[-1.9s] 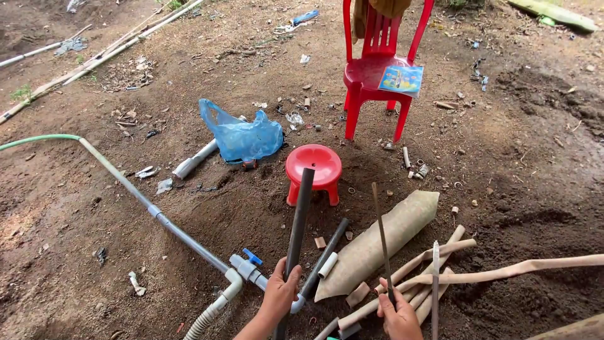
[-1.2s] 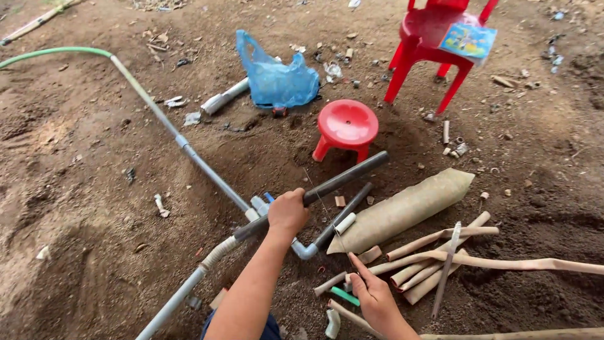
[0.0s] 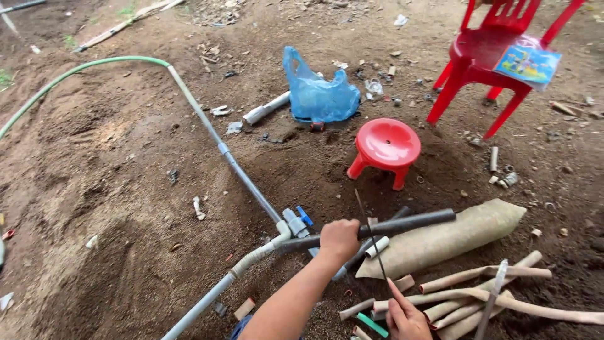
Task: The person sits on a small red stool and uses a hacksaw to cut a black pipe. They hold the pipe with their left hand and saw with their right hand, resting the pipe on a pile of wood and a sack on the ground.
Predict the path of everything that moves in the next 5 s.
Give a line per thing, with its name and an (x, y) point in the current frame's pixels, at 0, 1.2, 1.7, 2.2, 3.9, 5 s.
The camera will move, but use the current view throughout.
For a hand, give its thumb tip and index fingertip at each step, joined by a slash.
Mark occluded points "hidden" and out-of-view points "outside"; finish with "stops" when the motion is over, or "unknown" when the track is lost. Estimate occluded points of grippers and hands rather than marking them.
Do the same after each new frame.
black pipe: (366, 230) (354, 244) (371, 265) (364, 260) (313, 275) outside
hacksaw blade with black handle: (375, 244) (365, 267) (373, 264) (371, 274) hidden hidden
left hand: (353, 235)/(351, 234) (344, 252)/(345, 251) (357, 268)/(357, 266) (358, 266)/(356, 267) (294, 284)/(291, 283) outside
right hand: (392, 305)/(388, 284) (376, 325)/(375, 303) (383, 326)/(382, 306) (381, 332)/(381, 311) unknown

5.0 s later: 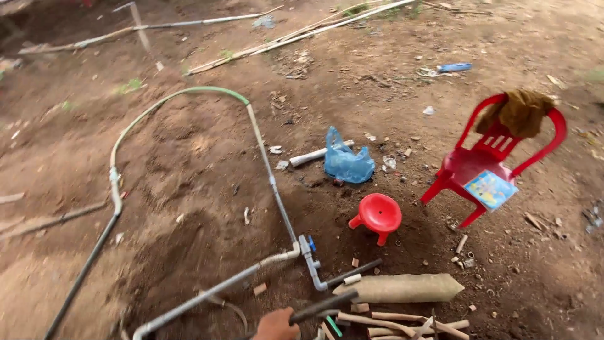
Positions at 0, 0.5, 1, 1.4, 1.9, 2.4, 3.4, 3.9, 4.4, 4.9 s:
black pipe: (302, 315) outside outside outside outside outside (293, 294) (380, 253) (462, 215) (538, 179)
hacksaw blade with black handle: hidden hidden (370, 310) (371, 338) outside outside outside outside outside (337, 270)
left hand: (292, 323)/(291, 324) outside outside outside outside outside (296, 313)/(301, 306) unknown

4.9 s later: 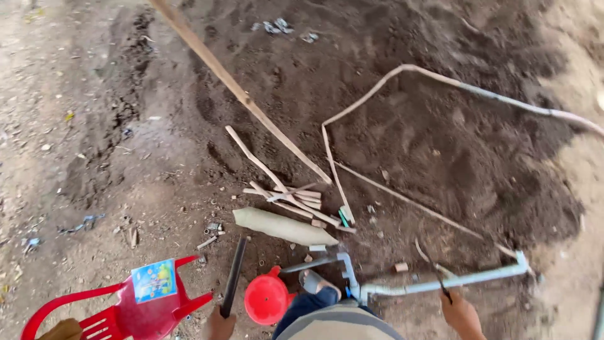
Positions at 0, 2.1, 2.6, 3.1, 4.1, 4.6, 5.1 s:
black pipe: (227, 302) hidden (280, 221) (279, 222) (283, 202) (300, 209) (307, 199)
hacksaw blade with black handle: (433, 270) (349, 290) (376, 269) (376, 292) (394, 238) (370, 223) (394, 181)
right hand: (442, 296)/(443, 303) (340, 311)/(338, 313) (364, 303)/(360, 307) (362, 322)/(365, 319) (381, 251)/(380, 254) (365, 237)/(368, 237) (376, 213)/(377, 212)

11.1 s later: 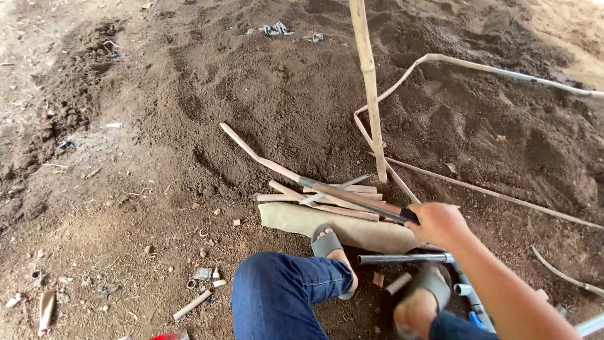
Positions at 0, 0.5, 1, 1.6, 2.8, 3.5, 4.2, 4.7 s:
black pipe: hidden (355, 226) (378, 231) (374, 219) (323, 194) (322, 201) (326, 202) (338, 210)
hacksaw blade with black handle: (357, 199) (364, 223) (390, 232) (381, 229) (390, 206) (337, 208) (335, 212) (339, 202)
right hand: (411, 226)/(413, 215) (379, 266)/(383, 268) (398, 276)/(399, 273) (408, 290)/(407, 271) (395, 250)/(395, 247) (360, 261)/(353, 242) (359, 267)/(353, 249) (359, 252)/(353, 236)

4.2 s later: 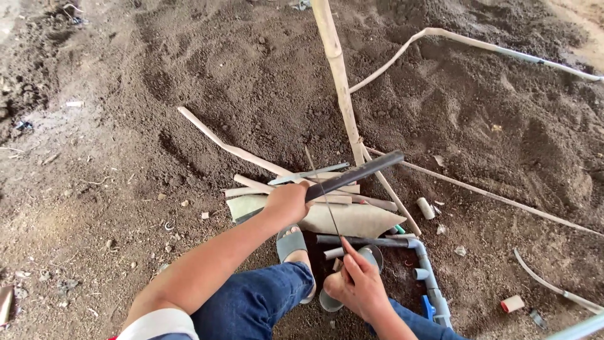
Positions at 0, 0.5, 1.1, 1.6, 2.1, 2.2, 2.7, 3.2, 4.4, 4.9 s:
black pipe: (316, 190) (328, 199) (324, 201) (323, 205) (329, 214) (326, 211) (326, 210) (324, 204) (329, 202) (319, 198)
hacksaw blade with black handle: (326, 200) (331, 190) (335, 217) (329, 211) (336, 215) (332, 208) (333, 208) (331, 211) (328, 189) (326, 206)
left hand: (309, 201)/(303, 194) (318, 211)/(311, 200) (318, 212)/(312, 205) (316, 218)/(311, 211) (322, 227)/(317, 219) (319, 223)/(315, 217) (321, 222)/(315, 214) (318, 216)/(312, 211) (320, 215)/(312, 207) (313, 212)/(306, 206)
right hand: (346, 261)/(342, 241) (347, 245)/(343, 227) (349, 253)/(344, 234) (348, 261)/(344, 245) (349, 253)/(344, 236) (350, 256)/(345, 240) (350, 257)/(346, 241) (351, 259)/(345, 243) (346, 238)/(341, 222) (348, 256)/(341, 238)

